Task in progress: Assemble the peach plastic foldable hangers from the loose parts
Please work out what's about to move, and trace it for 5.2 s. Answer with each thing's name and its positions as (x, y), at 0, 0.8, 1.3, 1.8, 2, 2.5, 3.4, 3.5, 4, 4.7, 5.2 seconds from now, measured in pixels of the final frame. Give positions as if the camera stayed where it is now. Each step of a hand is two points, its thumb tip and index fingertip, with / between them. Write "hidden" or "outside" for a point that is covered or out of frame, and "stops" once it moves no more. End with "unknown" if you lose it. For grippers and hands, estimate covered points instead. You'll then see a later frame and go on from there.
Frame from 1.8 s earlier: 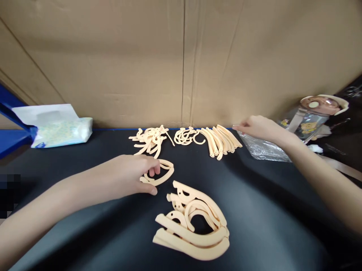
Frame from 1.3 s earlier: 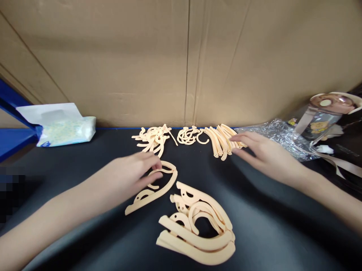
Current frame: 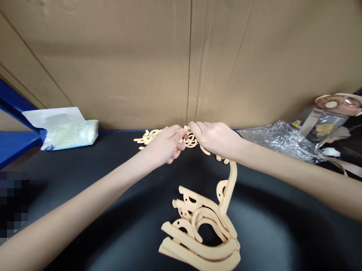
peach foldable hanger: (223, 169) (186, 135) (181, 159) (163, 165) (166, 158) (184, 144) (188, 137) (196, 134) (200, 146) (202, 130) (197, 136)
peach hanger arm: hidden hidden hidden (220, 155) (237, 132) (236, 139) hidden hidden hidden hidden hidden
left hand: (186, 131)/(186, 140) (188, 129)/(192, 138) (200, 152)/(185, 157) (188, 167)/(181, 169) (191, 146)/(191, 152) (190, 136)/(202, 123) (193, 125)/(183, 139) (190, 122)/(184, 137) (190, 130)/(190, 143) (191, 124)/(190, 129) (196, 127)/(193, 139)
right hand: (201, 131)/(196, 133) (218, 114)/(224, 112) (203, 146)/(202, 149) (207, 143)/(204, 147) (224, 126)/(226, 128) (225, 127)/(228, 132) (195, 134)/(194, 134) (200, 129)/(199, 131) (207, 130)/(199, 133) (234, 109)/(237, 107) (216, 137)/(216, 131)

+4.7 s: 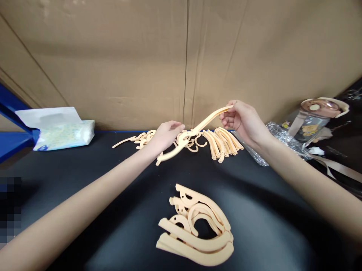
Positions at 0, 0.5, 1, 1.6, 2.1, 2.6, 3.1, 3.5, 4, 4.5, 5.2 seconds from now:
peach foldable hanger: (198, 129) (192, 136) (200, 148) hidden hidden hidden hidden hidden hidden hidden hidden
peach foldable hanger: (198, 221) (198, 221) (198, 221) (198, 221) (198, 221) (198, 221) (198, 221) (199, 190) (257, 188) (267, 153) (185, 155)
left hand: (187, 124)/(186, 129) (192, 127)/(189, 138) (202, 136)/(204, 148) (165, 135)/(160, 142) (158, 131)/(155, 130) (160, 131)/(157, 132) (179, 141)/(176, 145) (196, 149)/(194, 157) (197, 139)/(198, 150) (176, 120)/(175, 122) (200, 149)/(186, 158)
right hand: (228, 110)/(230, 108) (211, 137)/(211, 131) (205, 143)/(204, 142) (226, 119)/(228, 128) (221, 133)/(220, 132) (217, 135)/(217, 133) (195, 195)/(201, 190) (200, 157)/(205, 164) (217, 146)/(208, 145) (228, 113)/(222, 113) (211, 146)/(208, 145)

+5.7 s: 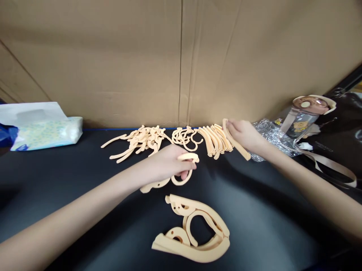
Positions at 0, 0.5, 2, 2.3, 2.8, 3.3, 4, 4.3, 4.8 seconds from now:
peach foldable hanger: (173, 169) (175, 167) (176, 166) (178, 160) (184, 147) (182, 143) (207, 132) (238, 140) (202, 122)
peach hanger arm: (235, 142) (227, 135) (226, 138) (226, 138) hidden hidden hidden hidden hidden
left hand: (198, 167)/(187, 176) (199, 162)/(189, 172) (202, 159)/(198, 168) (191, 141)/(190, 150) (189, 132)/(189, 134) (193, 128)/(191, 130) (182, 122)/(183, 134) (189, 137)/(193, 143) (183, 117)/(183, 132)
right hand: (225, 125)/(223, 134) (217, 126)/(218, 126) (216, 137)/(211, 128) (221, 121)/(212, 123) (199, 126)/(203, 142) (188, 128)/(186, 127) (200, 123)/(193, 121) (212, 110)/(208, 117) (225, 104)/(227, 101)

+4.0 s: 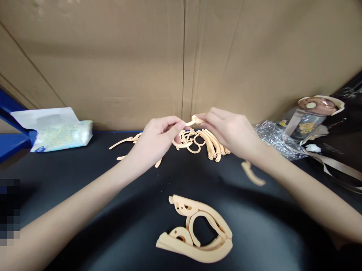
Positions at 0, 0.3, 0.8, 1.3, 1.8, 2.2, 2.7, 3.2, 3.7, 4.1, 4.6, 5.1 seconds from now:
peach foldable hanger: (209, 134) (241, 142) (205, 124) (197, 135) (196, 141) hidden hidden hidden hidden hidden hidden hidden
peach foldable hanger: (197, 229) (197, 229) (197, 229) (197, 229) (197, 229) (197, 229) (197, 229) (197, 229) (196, 217) (213, 175) (235, 171) (249, 153)
left hand: (185, 125)/(186, 136) (192, 139)/(196, 144) (187, 120)/(187, 133) (190, 135)/(186, 139) (192, 139)/(188, 148) (160, 135)/(151, 141) (154, 140)/(144, 135) (178, 156)/(167, 157) (191, 151)/(182, 165) (190, 136)/(188, 146) (192, 140)/(188, 157) (185, 135)/(178, 149)
right hand: (202, 125)/(196, 123) (215, 112)/(211, 120) (228, 107)/(229, 103) (204, 131)/(204, 133) (203, 137)/(201, 139) (227, 118)/(228, 123) (215, 130)/(217, 132) (206, 136)/(212, 140) (183, 176)/(196, 179) (196, 137)/(199, 142) (205, 142)/(202, 144) (210, 124)/(212, 134)

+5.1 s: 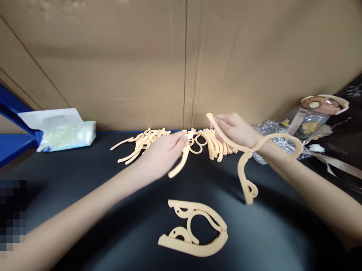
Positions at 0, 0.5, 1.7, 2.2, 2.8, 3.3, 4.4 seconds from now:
peach foldable hanger: (252, 153) (222, 143) (181, 150) (177, 148) (183, 149) (186, 151) (248, 151)
peach hanger arm: hidden hidden (236, 115) (236, 135) (234, 137) hidden hidden
left hand: (187, 135)/(180, 149) (168, 115)/(172, 130) (201, 152)/(200, 154) (189, 133)/(185, 142) (194, 138)/(186, 146) (197, 148)/(182, 149) (194, 135)/(192, 148)
right hand: (212, 124)/(214, 134) (240, 95)/(239, 97) (230, 106)/(227, 116) (231, 128)/(233, 133) (231, 129)/(228, 129) (201, 129)/(201, 139) (217, 115)/(213, 122)

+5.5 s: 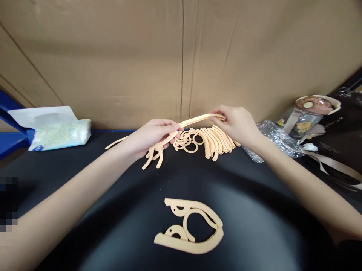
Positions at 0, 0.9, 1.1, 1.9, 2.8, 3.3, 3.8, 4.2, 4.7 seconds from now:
peach foldable hanger: (191, 227) (191, 227) (191, 227) (191, 227) (200, 179) (239, 169) (188, 143) (179, 160) (183, 157)
left hand: (183, 126)/(183, 132) (192, 129)/(189, 142) (177, 120)/(174, 132) (155, 127)/(147, 127) (194, 138)/(188, 145) (186, 132)/(182, 142) (173, 112)/(181, 135) (196, 144)/(192, 156) (200, 148)/(182, 153)
right hand: (213, 118)/(213, 118) (213, 116)/(208, 123) (224, 110)/(222, 119) (179, 195)/(194, 186) (195, 142)/(193, 134) (205, 135)/(204, 143) (222, 106)/(225, 106) (204, 138)/(204, 140) (206, 143)/(200, 145)

